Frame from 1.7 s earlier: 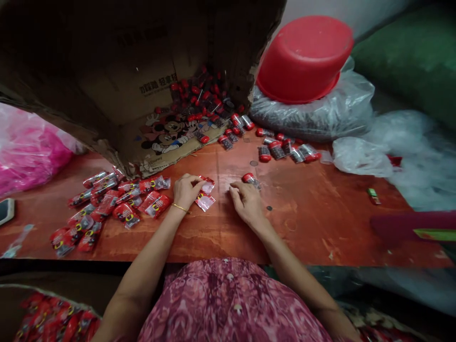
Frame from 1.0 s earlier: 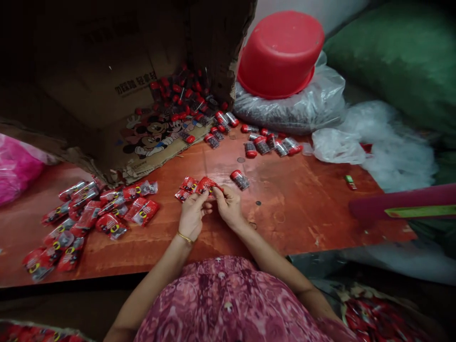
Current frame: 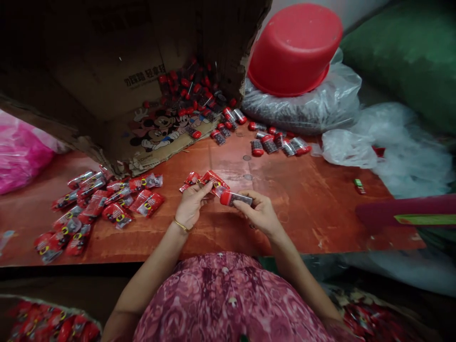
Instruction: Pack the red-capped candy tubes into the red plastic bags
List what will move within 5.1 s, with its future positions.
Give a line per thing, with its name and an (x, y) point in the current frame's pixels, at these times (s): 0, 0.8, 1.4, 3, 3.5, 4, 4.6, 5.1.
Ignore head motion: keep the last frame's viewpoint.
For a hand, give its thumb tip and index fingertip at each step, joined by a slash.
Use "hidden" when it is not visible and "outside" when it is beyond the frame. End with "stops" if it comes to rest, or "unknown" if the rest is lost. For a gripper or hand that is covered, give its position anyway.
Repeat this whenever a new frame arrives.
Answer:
red-capped candy tube: (236, 199) (226, 193) (223, 190) hidden hidden hidden hidden hidden
red-capped candy tube: (257, 147) (257, 147) (257, 147) (255, 146) (243, 174) (236, 179) (241, 180) (240, 185)
red printed plastic bag: hidden hidden hidden (197, 182) (197, 182) (198, 179) (205, 177) (199, 184)
left hand: (215, 182)/(214, 186) (219, 182)/(223, 191) (222, 183)/(221, 183) unknown
right hand: (233, 200)/(235, 201) (225, 193)/(223, 193) (220, 194)/(219, 193) (247, 151)/(252, 145) (242, 180)/(243, 172) (235, 185)/(236, 178) (217, 174)/(217, 186) (230, 180)/(221, 179)

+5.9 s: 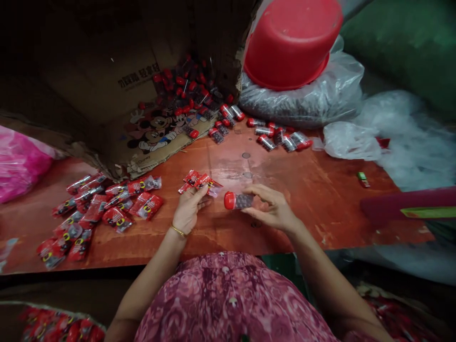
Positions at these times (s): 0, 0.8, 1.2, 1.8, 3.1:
red-capped candy tube: (239, 200) (228, 194) (219, 192) (204, 196) (58, 196)
red printed plastic bag: (209, 184) (209, 181) (209, 182) (197, 183) (67, 194)
left hand: (210, 185)/(210, 186) (220, 188)/(215, 185) (219, 186)/(216, 186) (206, 184)/(209, 185) (82, 198)/(79, 203)
right hand: (243, 208)/(240, 194) (230, 201)/(230, 190) (220, 199)/(219, 187) (208, 204)/(207, 188) (222, 172)/(219, 170)

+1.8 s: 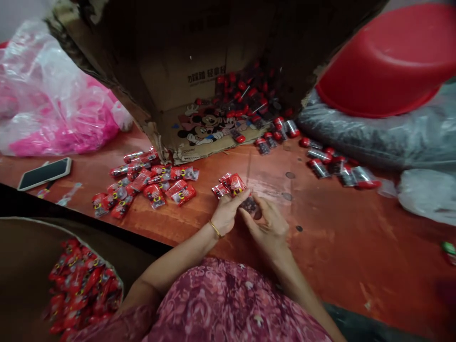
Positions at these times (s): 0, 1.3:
red-capped candy tube: (248, 202) (128, 160)
red printed plastic bag: (237, 186) (129, 160)
left hand: (252, 191)/(251, 193) (140, 167)/(135, 170)
right hand: (244, 210)/(249, 194) (265, 184)/(261, 180)

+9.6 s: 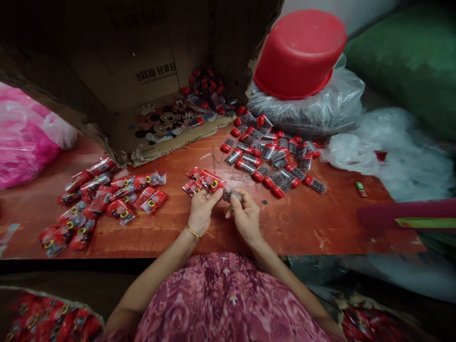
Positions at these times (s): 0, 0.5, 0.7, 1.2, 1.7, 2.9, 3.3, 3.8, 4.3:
red printed plastic bag: (213, 181) (200, 180) (203, 183) (162, 181) hidden hidden hidden hidden hidden
red-capped candy tube: (230, 195) (214, 192) (207, 189) (164, 182) hidden hidden hidden hidden hidden
red printed plastic bag: (195, 174) (195, 174) (195, 174) (195, 174) (199, 175) (220, 179) (204, 181) (218, 183) (222, 186)
left hand: (225, 189)/(222, 189) (213, 185)/(210, 186) (212, 189)/(211, 191) (170, 182)/(175, 187) (204, 181)/(202, 176) (225, 185)/(220, 190) (214, 180)/(212, 184) (228, 185)/(225, 188) (225, 183)/(223, 188)
right hand: (232, 195)/(231, 192) (221, 198)/(218, 196) (212, 199)/(211, 199) (215, 186)/(219, 184) (249, 184)/(260, 174) (231, 182)/(229, 195) (230, 176)/(228, 172) (232, 186)/(224, 190) (273, 195)/(266, 185)

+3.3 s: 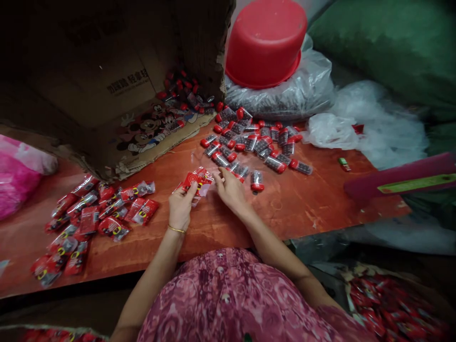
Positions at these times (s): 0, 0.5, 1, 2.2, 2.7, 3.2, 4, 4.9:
red printed plastic bag: (192, 183) (207, 183) (211, 185) (213, 190) (205, 190) (201, 183) (194, 186) hidden
red-capped candy tube: (257, 181) (257, 181) (253, 186) (231, 204) (220, 200) (210, 198) (199, 193) hidden
red-capped candy tube: (242, 173) (242, 173) (242, 173) (242, 173) (242, 173) (242, 173) (242, 173) (242, 184)
left hand: (199, 182)/(199, 185) (213, 185)/(212, 187) (211, 183)/(211, 187) (221, 193)/(217, 192) (216, 192)/(214, 193) (210, 190)/(213, 191) (200, 190)/(207, 195) (206, 181)/(206, 176)
right hand: (216, 174)/(215, 171) (218, 184)/(212, 189) (262, 186)/(254, 178) (228, 212)/(227, 200) (214, 206)/(213, 198) (210, 207)/(213, 201) (199, 202)/(207, 198) (243, 188)/(243, 184)

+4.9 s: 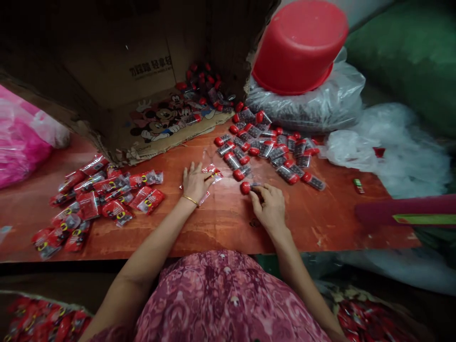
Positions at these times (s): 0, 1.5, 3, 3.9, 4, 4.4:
red printed plastic bag: (212, 174) (219, 183) (224, 189) (216, 186) (216, 187) (222, 193)
red-capped candy tube: (251, 188) (251, 185) (241, 213) (245, 207) (246, 207) (240, 212)
left hand: (215, 178)/(215, 174) (222, 183)/(219, 187) (225, 187)/(222, 195) (220, 185)/(215, 193) (219, 183)/(215, 192) (223, 188)/(222, 197)
right hand: (252, 192)/(253, 188) (254, 190)/(259, 178) (253, 214)/(249, 231) (257, 205)/(248, 219) (258, 205)/(248, 218) (252, 208)/(244, 222)

